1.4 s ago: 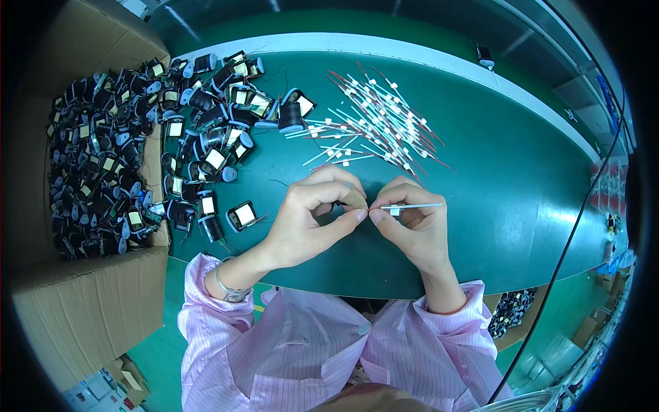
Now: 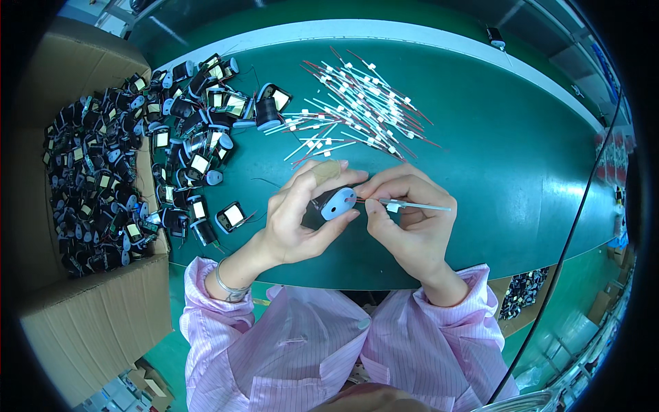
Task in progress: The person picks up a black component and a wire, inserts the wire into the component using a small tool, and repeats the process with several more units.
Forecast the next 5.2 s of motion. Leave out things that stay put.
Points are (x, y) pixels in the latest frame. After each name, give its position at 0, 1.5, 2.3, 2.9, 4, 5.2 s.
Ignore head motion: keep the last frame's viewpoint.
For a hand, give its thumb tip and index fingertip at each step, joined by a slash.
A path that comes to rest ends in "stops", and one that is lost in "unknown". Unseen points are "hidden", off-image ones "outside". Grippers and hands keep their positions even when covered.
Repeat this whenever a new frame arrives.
black component with blue end cap: (332, 204) (284, 204) (298, 197) (371, 114) (435, 19) (435, 19)
black component with blue end cap: hidden hidden hidden (305, 191) (228, 151) (305, 202)
white and red wire with connector: (397, 205) (320, 198) (319, 195) (394, 122) (444, 28) (444, 28)
white and red wire with connector: hidden hidden hidden hidden (339, 151) (368, 195)
left hand: (352, 211)/(341, 169) (348, 219)/(350, 175) (338, 201)/(343, 174) (312, 178)/(296, 154) (254, 138)/(240, 113) (336, 202)/(340, 198)
right hand: (366, 207)/(372, 199) (371, 198)/(368, 186) (376, 196)/(370, 189) (413, 120)/(412, 122) (350, 158)/(352, 158) (348, 210)/(349, 186)

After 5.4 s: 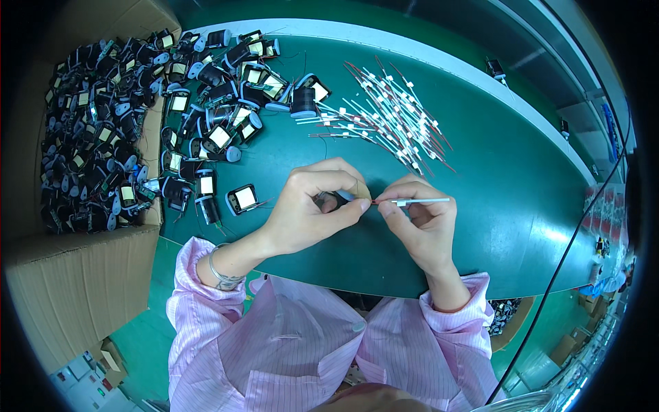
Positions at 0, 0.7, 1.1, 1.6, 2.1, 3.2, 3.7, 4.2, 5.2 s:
black component with blue end cap: (334, 199) (352, 206) (356, 205) (361, 207) (363, 208) (358, 188) (360, 195) (354, 198) (439, 24)
white and red wire with connector: (401, 202) (432, 211) (448, 209) (458, 213) (455, 214) (403, 187) (422, 197) (390, 189) (426, 17)
left hand: (362, 202)/(364, 202) (374, 225)/(374, 189) (374, 227)/(371, 191) (373, 227)/(371, 191) (371, 225)/(371, 194) (363, 210)/(365, 175) (362, 213)/(367, 186) (362, 215)/(362, 196) (238, 188)/(230, 187)
right hand: (379, 208)/(381, 199) (391, 218)/(400, 212) (388, 222)/(400, 216) (385, 222)/(396, 215) (382, 219)/(392, 213) (389, 203)/(387, 197) (392, 207)/(390, 200) (388, 210)/(384, 204) (348, 135)/(345, 129)

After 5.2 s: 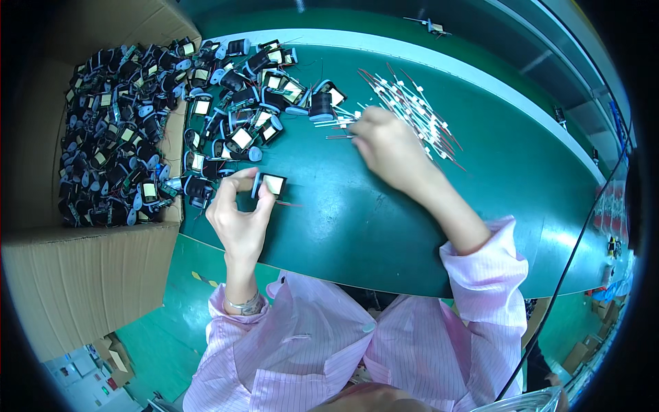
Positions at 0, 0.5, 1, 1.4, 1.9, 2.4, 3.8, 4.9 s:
black component with blue end cap: (269, 185) (325, 136) (345, 166) (355, 184) (349, 184) (358, 191) (380, 199) (382, 204)
white and red wire with connector: hidden (406, 142) (403, 192) (394, 189) (386, 193) (426, 194) (440, 208) (429, 219)
left hand: (260, 185)/(252, 184) (338, 138)/(343, 113) (374, 168)/(375, 168) (382, 193)/(380, 192) (373, 197)/(374, 195) (385, 192)/(386, 191) (398, 217)/(401, 181) (396, 218)/(404, 188)
right hand: (364, 137)/(361, 132) (393, 148)/(387, 143) (398, 193)/(397, 184) (397, 195)/(399, 185) (399, 205)/(395, 180) (396, 201)/(402, 185) (412, 204)/(419, 195) (410, 208)/(420, 200)

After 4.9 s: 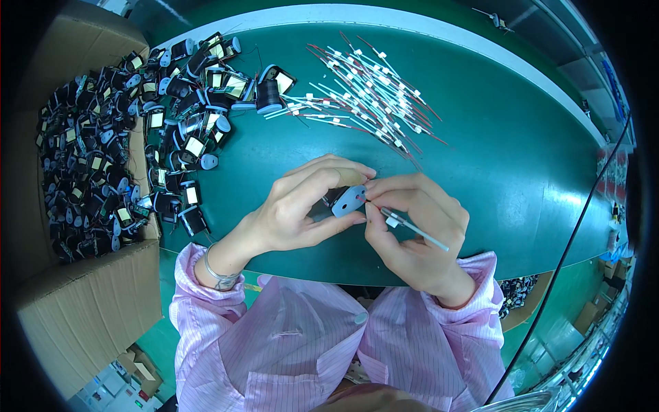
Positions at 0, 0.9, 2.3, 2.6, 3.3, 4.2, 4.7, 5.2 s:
white and red wire with connector: (394, 219) (400, 229) (402, 232) (401, 233) (400, 235) (400, 224) stops

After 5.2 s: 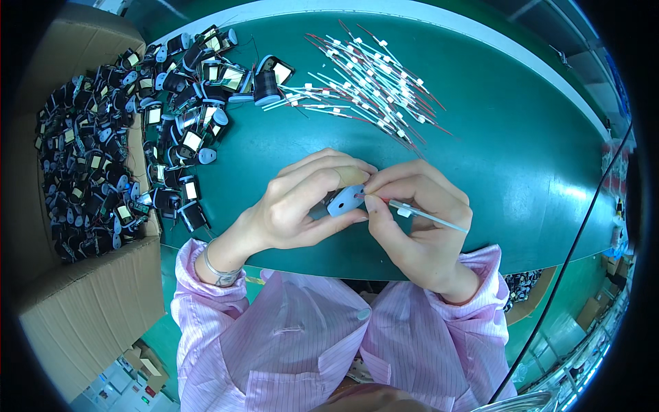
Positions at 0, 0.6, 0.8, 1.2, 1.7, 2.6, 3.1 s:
black component with blue end cap: (342, 200) (344, 200) (343, 198) (345, 199) (345, 199) (348, 182) (347, 171)
white and red wire with connector: (406, 209) (401, 207) (398, 204) (400, 202) (392, 203) (371, 188) (369, 174)
left hand: (366, 216)/(368, 178) (363, 205)/(365, 175) (363, 206)/(365, 174) (366, 209)/(366, 174) (361, 203)/(360, 174) (354, 205)/(359, 160) (346, 190)/(353, 159)
right hand: (370, 205)/(376, 199) (370, 200)/(378, 195) (370, 199)/(377, 193) (369, 198)/(371, 190) (366, 197)/(369, 190) (375, 192)/(374, 180) (388, 173)/(380, 166)

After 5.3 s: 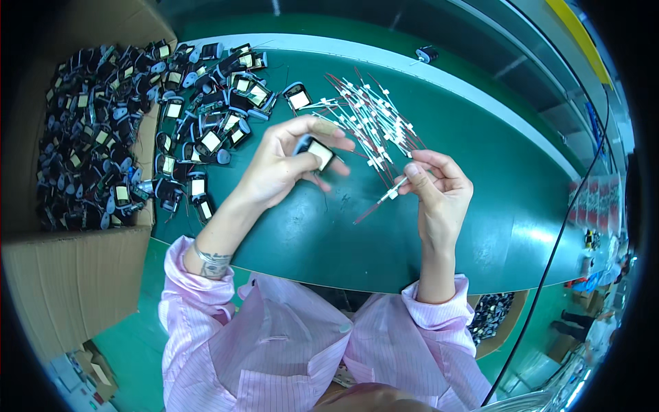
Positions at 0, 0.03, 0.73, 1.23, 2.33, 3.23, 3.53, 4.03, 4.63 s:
black component with blue end cap: (315, 153) (318, 157) (324, 204) (321, 185) (342, 197) stops
white and red wire with connector: (392, 193) (390, 192) (376, 199) (398, 185) (396, 204) (386, 211) stops
left hand: (326, 156)/(342, 134) (328, 164)/(345, 143) (351, 210)/(347, 207) (340, 196)/(345, 175) (354, 206)/(350, 178) (346, 205)/(344, 185) (345, 203)/(340, 187) stops
right hand: (410, 167)/(413, 152) (408, 167)/(413, 152) (358, 206)/(358, 198) (378, 192)/(373, 188) (368, 203)/(375, 197) (365, 207)/(370, 205) (361, 209)/(367, 206) stops

